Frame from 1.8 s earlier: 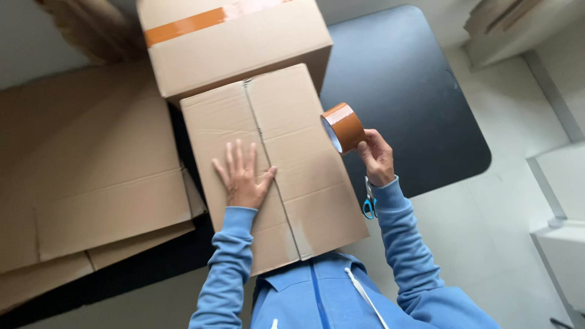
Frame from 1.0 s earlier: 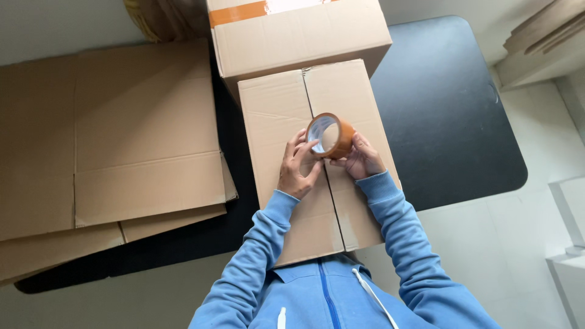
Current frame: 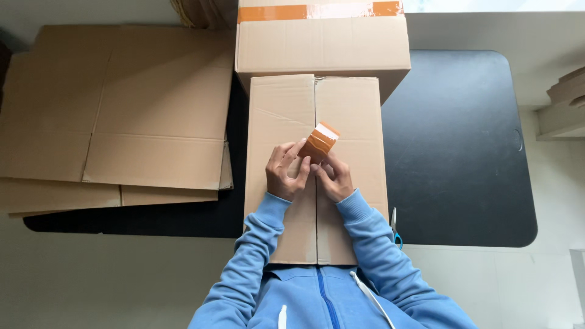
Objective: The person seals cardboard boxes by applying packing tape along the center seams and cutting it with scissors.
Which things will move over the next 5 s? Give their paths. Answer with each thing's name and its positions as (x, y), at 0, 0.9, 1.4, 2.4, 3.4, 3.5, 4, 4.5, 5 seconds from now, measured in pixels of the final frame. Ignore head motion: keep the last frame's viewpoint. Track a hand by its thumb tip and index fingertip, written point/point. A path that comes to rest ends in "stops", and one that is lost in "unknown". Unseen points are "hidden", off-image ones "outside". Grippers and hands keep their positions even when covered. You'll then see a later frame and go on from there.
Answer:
left hand: (308, 157)/(305, 138) (308, 145)/(313, 127) (316, 153)/(314, 136) (314, 144)/(315, 141) (314, 145)/(309, 145) (316, 141)/(311, 142) (309, 144)/(310, 145) (313, 147)/(311, 149) (315, 144)/(316, 142)
right hand: (312, 165)/(313, 156) (323, 169)/(325, 144) stops

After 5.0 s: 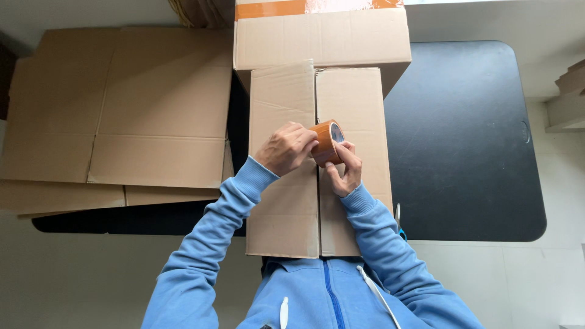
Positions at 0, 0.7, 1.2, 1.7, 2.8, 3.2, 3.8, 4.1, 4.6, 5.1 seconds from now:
left hand: (315, 140)/(315, 138) (317, 139)/(314, 137) (317, 140)/(316, 139) (327, 154)/(327, 136) (327, 167)/(313, 137) (322, 169)/(316, 156) (314, 164)/(320, 156) (313, 162)/(317, 158) (316, 165)/(312, 156) (319, 164)/(312, 151)
right hand: (327, 162)/(330, 139) (329, 162)/(329, 140) (334, 160)/(331, 142) (348, 152)/(347, 134) (332, 154)/(348, 132) (316, 167)/(320, 153) (318, 170)/(321, 151) (315, 170)/(319, 152) (316, 171)/(320, 155) (319, 169)/(321, 156)

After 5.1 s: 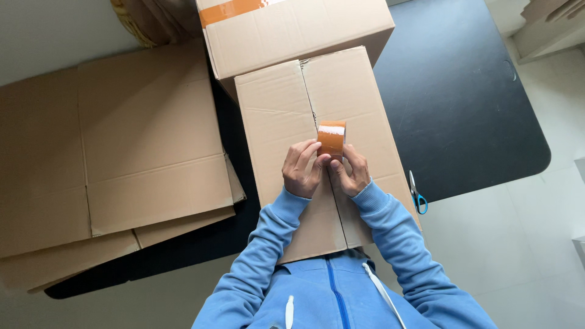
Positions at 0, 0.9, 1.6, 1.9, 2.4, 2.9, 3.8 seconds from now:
left hand: (330, 156)/(320, 144) (329, 156)/(317, 144) (323, 153)/(318, 143) (320, 151)/(320, 145) stops

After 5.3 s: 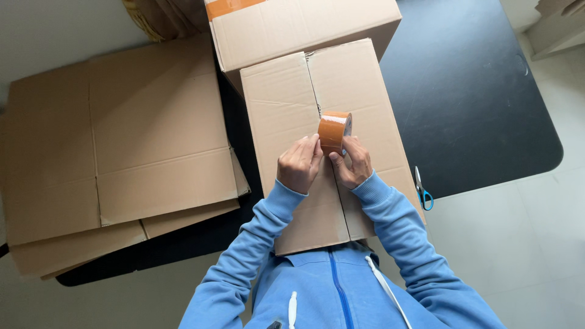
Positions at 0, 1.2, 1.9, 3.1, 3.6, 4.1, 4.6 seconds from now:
left hand: (318, 142)/(319, 135) (324, 143)/(318, 139) (316, 142)/(318, 131) (319, 144)/(322, 145) (324, 142)/(322, 129) (325, 144)/(326, 145) (326, 149)/(327, 147)
right hand: (331, 153)/(331, 138) (332, 153)/(331, 137) (331, 151)/(331, 138) (329, 154)/(332, 141) (329, 152)/(331, 139) (329, 153)/(332, 144) (349, 151)/(336, 125)

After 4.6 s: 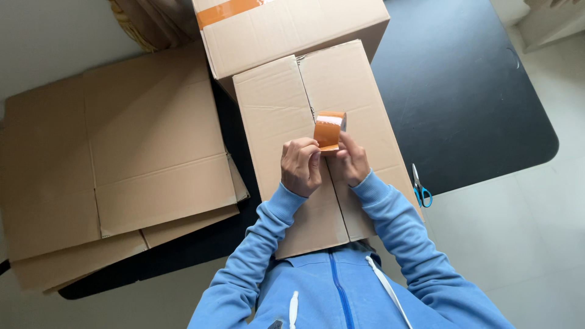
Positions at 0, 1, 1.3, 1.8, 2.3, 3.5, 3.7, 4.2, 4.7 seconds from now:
roll of brown packing tape: (329, 132) (328, 130) (338, 141) (340, 148) (337, 147) (336, 155) (341, 160) (346, 163) (346, 166)
left hand: (318, 152)/(319, 151) (329, 128)/(326, 138) (339, 127)/(331, 137) (318, 101)/(309, 108) (318, 100)/(296, 85) (315, 79)/(278, 36) (319, 83)/(280, 34) (312, 81)/(292, 32) (259, 61)/(258, 29)
right hand: (342, 153)/(328, 128) (328, 148)/(335, 153) (339, 142)/(342, 159) (338, 153)/(342, 159) (333, 158)/(344, 165) (332, 155)/(334, 129) (340, 158)/(338, 130) (350, 142)/(343, 139) (353, 150)/(347, 150)

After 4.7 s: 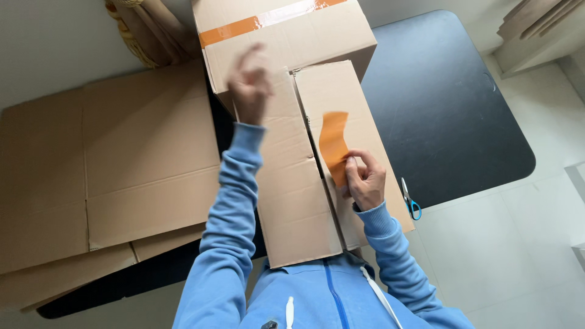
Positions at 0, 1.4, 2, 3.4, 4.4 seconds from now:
roll of brown packing tape: (343, 174) (344, 190) (373, 186) (338, 175) (329, 162)
left hand: (262, 74)/(263, 45) (343, 159)/(346, 158) (329, 124)/(324, 114) (311, 115)/(307, 102) (303, 101)/(302, 86)
right hand: (350, 158)/(343, 158) (344, 186)/(337, 180) (366, 173)/(362, 164) (346, 190)/(343, 174) (328, 173)/(332, 165)

